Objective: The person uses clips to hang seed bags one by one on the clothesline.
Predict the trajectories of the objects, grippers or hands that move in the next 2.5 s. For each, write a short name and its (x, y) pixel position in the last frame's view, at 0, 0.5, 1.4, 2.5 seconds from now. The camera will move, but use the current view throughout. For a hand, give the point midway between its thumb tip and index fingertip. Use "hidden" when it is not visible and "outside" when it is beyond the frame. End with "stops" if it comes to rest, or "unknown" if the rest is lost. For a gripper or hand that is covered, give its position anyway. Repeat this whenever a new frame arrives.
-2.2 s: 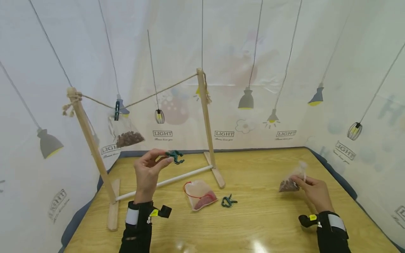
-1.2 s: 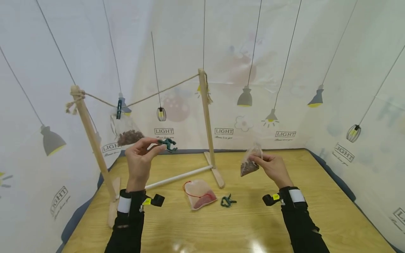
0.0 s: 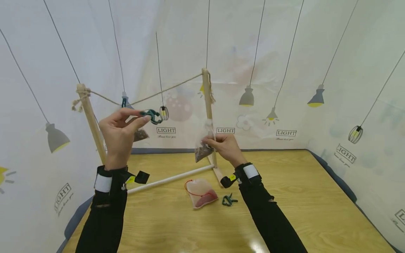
dark green plastic clip: (152, 116) (142, 97) (144, 88) (150, 96)
small clear bag of brown seeds: (204, 145) (180, 143) (163, 126) (151, 121)
left hand: (149, 116) (140, 97) (145, 83) (151, 90)
right hand: (204, 141) (182, 136) (165, 121) (154, 114)

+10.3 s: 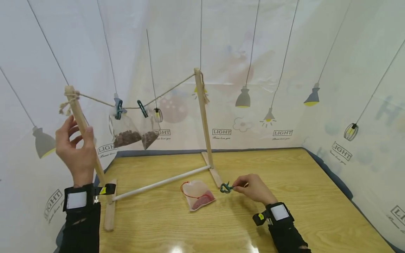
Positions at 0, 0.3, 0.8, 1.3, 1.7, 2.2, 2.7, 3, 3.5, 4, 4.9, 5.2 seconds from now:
dark green plastic clip: (226, 188) (231, 176) (230, 161) (221, 150) (213, 150) (209, 150) (211, 149) (212, 148) (214, 150) (222, 142) (247, 140) (250, 141)
left hand: (89, 121) (85, 122) (105, 121) (161, 132) (196, 143) (207, 151) (207, 150) (209, 150) (211, 152) (197, 148) (183, 173) (188, 183)
right hand: (232, 185) (237, 174) (237, 160) (229, 151) (222, 150) (217, 152) (219, 144) (218, 145) (219, 144) (228, 140) (252, 139) (255, 140)

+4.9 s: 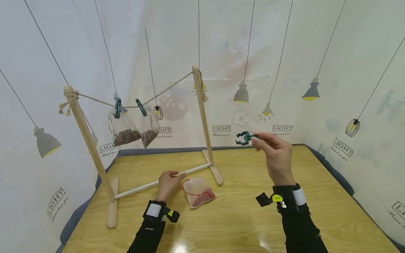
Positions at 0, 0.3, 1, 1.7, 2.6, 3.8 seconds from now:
dark green plastic clip: (246, 138) (248, 139) (244, 138) (237, 128) (212, 104) (183, 77)
red drawstring bag of red seeds: (199, 193) (199, 192) (200, 187) (194, 173) (187, 134) (178, 111)
left hand: (184, 171) (189, 180) (192, 176) (190, 158) (187, 118) (177, 94)
right hand: (251, 137) (254, 138) (252, 136) (244, 126) (219, 102) (186, 75)

